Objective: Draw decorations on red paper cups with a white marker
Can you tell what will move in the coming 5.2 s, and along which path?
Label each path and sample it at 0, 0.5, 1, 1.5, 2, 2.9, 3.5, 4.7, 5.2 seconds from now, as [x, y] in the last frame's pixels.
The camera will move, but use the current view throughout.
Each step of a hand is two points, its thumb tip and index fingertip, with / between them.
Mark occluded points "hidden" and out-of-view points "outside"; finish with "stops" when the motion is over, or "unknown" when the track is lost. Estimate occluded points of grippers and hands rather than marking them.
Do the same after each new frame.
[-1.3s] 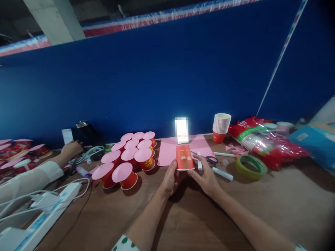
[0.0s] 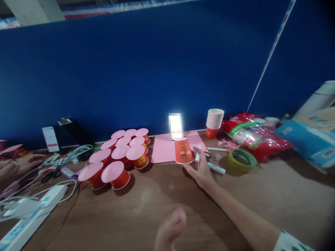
red paper cup with gold pattern: [183, 151] [184, 150] [182, 152] [181, 152] [179, 154] [178, 154] [178, 155] [175, 155] [175, 155]
white marker: [198, 155] [199, 154] [196, 156] [196, 155] [193, 158] stops
right hand: [185, 164]/[193, 148] [185, 163]/[194, 147] [184, 165]/[192, 148] [182, 165]/[191, 148] [181, 167]/[188, 151] [181, 167]/[186, 152] [180, 169]/[184, 153] stops

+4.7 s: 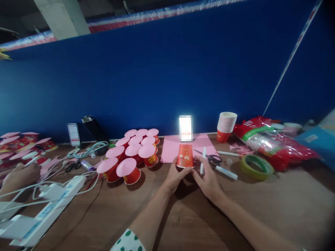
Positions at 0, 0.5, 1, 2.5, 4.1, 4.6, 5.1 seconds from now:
red paper cup with gold pattern: [185, 155] [185, 156] [184, 156] [181, 153] [177, 151] stops
left hand: [191, 168]/[184, 155] [189, 167]/[184, 154] [190, 166]/[183, 155] [181, 163]/[183, 159] [183, 159]/[177, 156] unknown
right hand: [192, 169]/[195, 157] [193, 169]/[195, 157] [193, 170]/[194, 158] [199, 163]/[197, 157] unknown

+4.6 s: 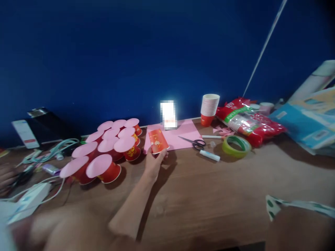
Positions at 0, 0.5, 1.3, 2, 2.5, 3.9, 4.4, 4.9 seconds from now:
white marker: hidden hidden [182, 142] [181, 155] [177, 160] stops

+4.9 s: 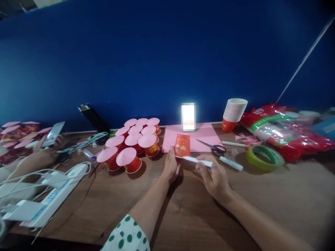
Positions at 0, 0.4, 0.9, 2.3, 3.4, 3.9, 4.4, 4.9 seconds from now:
white marker: [198, 161] [198, 160] [201, 163] [204, 162] [203, 162] [206, 161] stops

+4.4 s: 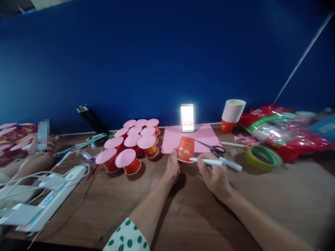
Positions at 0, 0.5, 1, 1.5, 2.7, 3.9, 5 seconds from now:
left hand: [176, 148]/[184, 149] [175, 147]/[183, 149] [178, 147]/[183, 149] [189, 155]/[183, 148] stops

